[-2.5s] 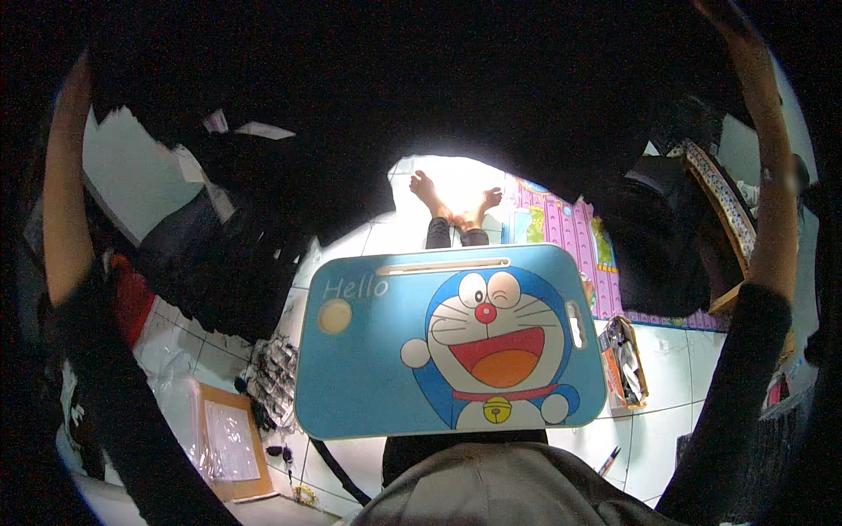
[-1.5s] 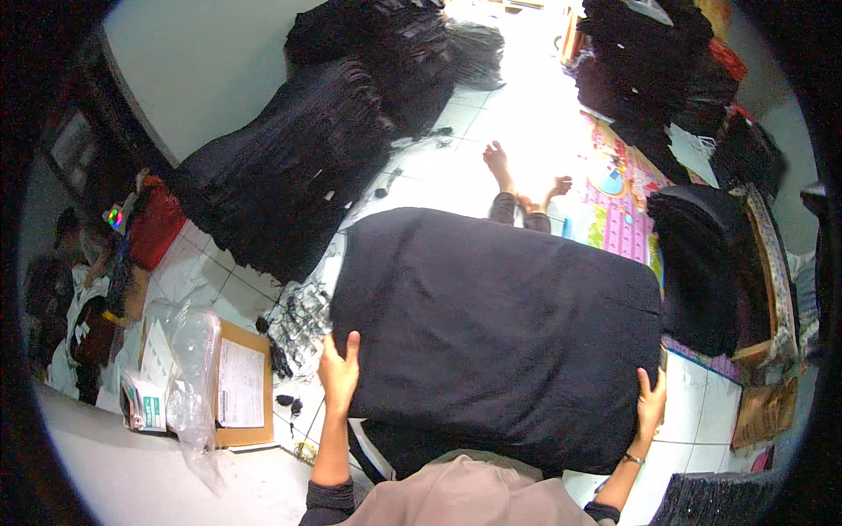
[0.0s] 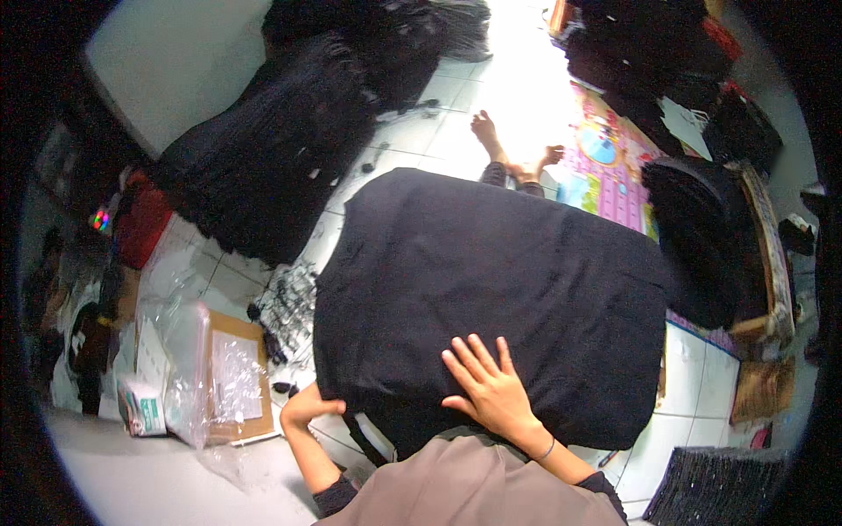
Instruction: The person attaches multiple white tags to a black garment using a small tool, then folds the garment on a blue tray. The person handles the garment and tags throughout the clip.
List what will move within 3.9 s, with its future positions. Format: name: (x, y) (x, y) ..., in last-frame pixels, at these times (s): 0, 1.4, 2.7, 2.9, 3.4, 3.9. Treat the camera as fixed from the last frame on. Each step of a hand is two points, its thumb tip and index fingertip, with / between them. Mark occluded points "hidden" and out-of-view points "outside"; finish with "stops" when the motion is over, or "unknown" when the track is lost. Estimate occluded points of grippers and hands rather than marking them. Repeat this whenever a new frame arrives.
black long-sleeved shirt: (489, 305) (526, 260) (496, 283) (509, 286) (526, 300) (496, 294)
left hand: (347, 399)/(343, 380) (316, 131)/(324, 141) (344, 276)/(338, 282) (340, 299)/(319, 314) (318, 312)/(305, 329) (322, 335)/(314, 336)
right hand: (444, 405)/(447, 357) (716, 272)/(708, 254) (671, 297)/(674, 302) (676, 313)/(680, 320) (666, 353)/(664, 366) (666, 341)/(673, 343)

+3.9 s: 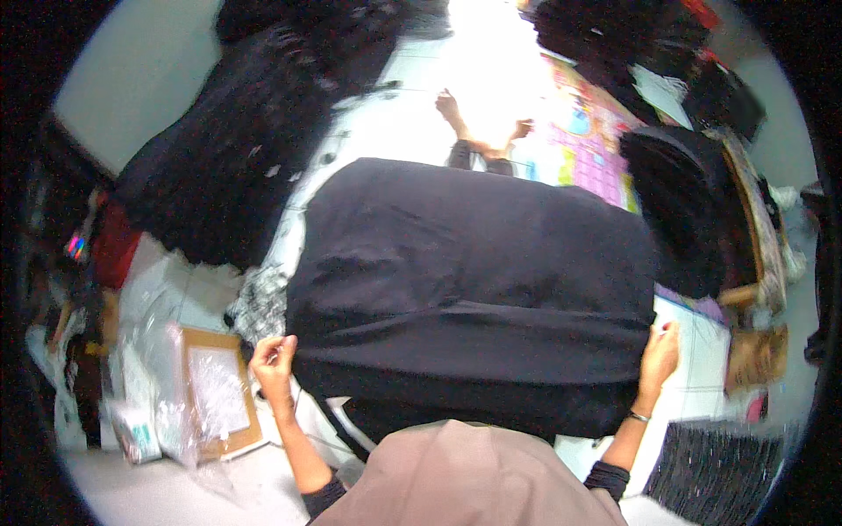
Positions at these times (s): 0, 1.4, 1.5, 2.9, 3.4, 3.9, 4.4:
black long-sleeved shirt: (467, 283) (483, 288) (484, 288) (480, 296) (473, 281) (467, 300) (481, 309)
left hand: (293, 341)/(286, 342) (293, 323)/(281, 326) (292, 323)/(281, 331) (353, 179)/(339, 172) (355, 151)/(357, 152) (316, 256)/(313, 257) (342, 271)/(331, 279)
right hand: (655, 320)/(662, 321) (625, 312)/(637, 291) (628, 315)/(641, 298) (511, 267)/(512, 234) (621, 211)/(627, 213) (679, 275)/(679, 269) (438, 292)/(435, 265)

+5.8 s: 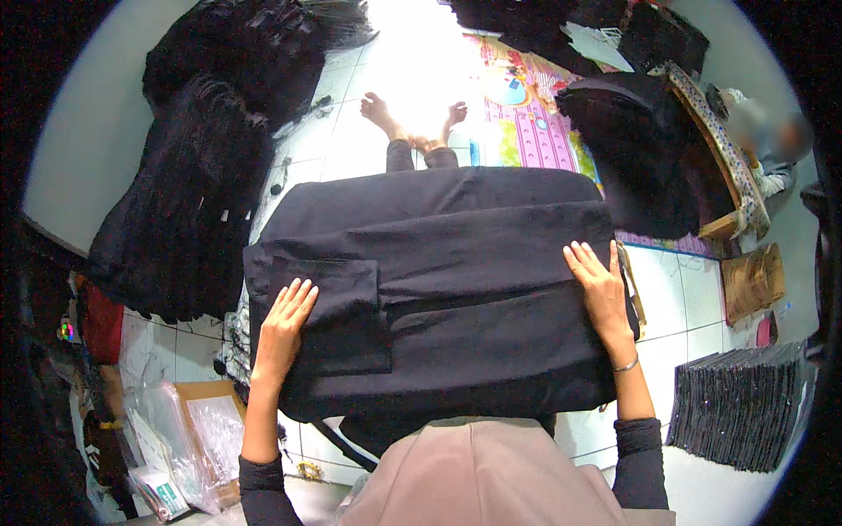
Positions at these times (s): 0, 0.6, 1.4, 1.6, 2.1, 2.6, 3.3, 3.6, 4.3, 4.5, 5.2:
black long-sleeved shirt: (441, 305) (438, 300) (440, 293) (444, 294) (447, 297) (447, 296) (507, 291) (520, 301) (467, 300) (465, 302) (500, 198)
left hand: (294, 316)/(314, 285) (327, 302)/(314, 289) (455, 272)/(480, 237) (395, 318)/(406, 259) (307, 327)/(316, 287) (263, 354)/(258, 357) (287, 315)/(270, 322) (375, 341)/(379, 337) (372, 336)/(361, 341) (367, 334)/(344, 335) (323, 176)/(332, 146)
right hand: (585, 271)/(568, 244) (503, 377)/(427, 315) (486, 369)/(422, 324) (556, 290)/(545, 260) (585, 274)/(581, 246) (585, 250)/(607, 244) (702, 273)/(711, 253) (662, 257)/(659, 223) (404, 205)/(412, 191) (392, 199)/(409, 189) (462, 368)/(522, 254)

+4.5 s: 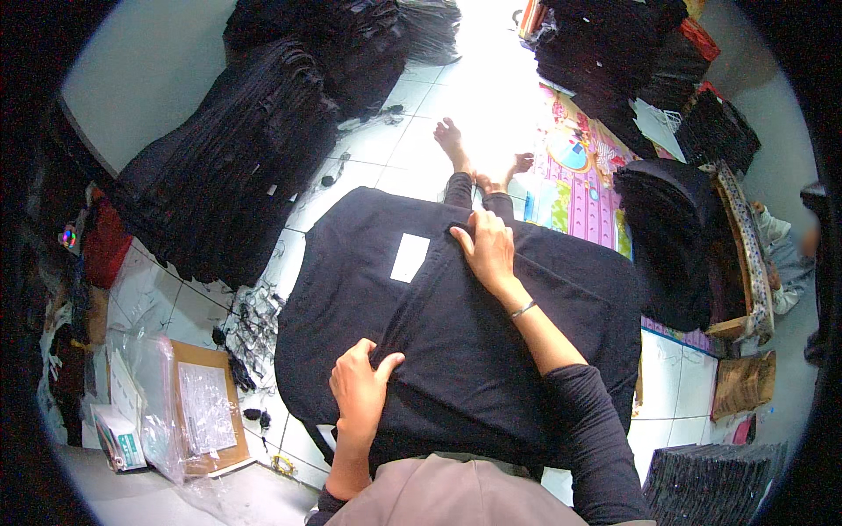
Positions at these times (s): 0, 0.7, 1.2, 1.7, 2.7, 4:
black long-sleeved shirt: (497, 348) (593, 278) (516, 317) (516, 317) (506, 329) (497, 321)
white hang tag: hidden (496, 350) (496, 350) (496, 350) (496, 350) (483, 324)
left hand: (396, 355)/(372, 349) (414, 193)/(436, 168) (408, 383)/(411, 370) (392, 379)/(405, 363) (424, 223)/(419, 226) (394, 399)/(410, 351)
right hand: (452, 231)/(470, 227) (551, 418)/(618, 336) (549, 401)/(555, 382) (585, 407)/(591, 390) (583, 249)/(589, 257) (487, 328)/(486, 306)

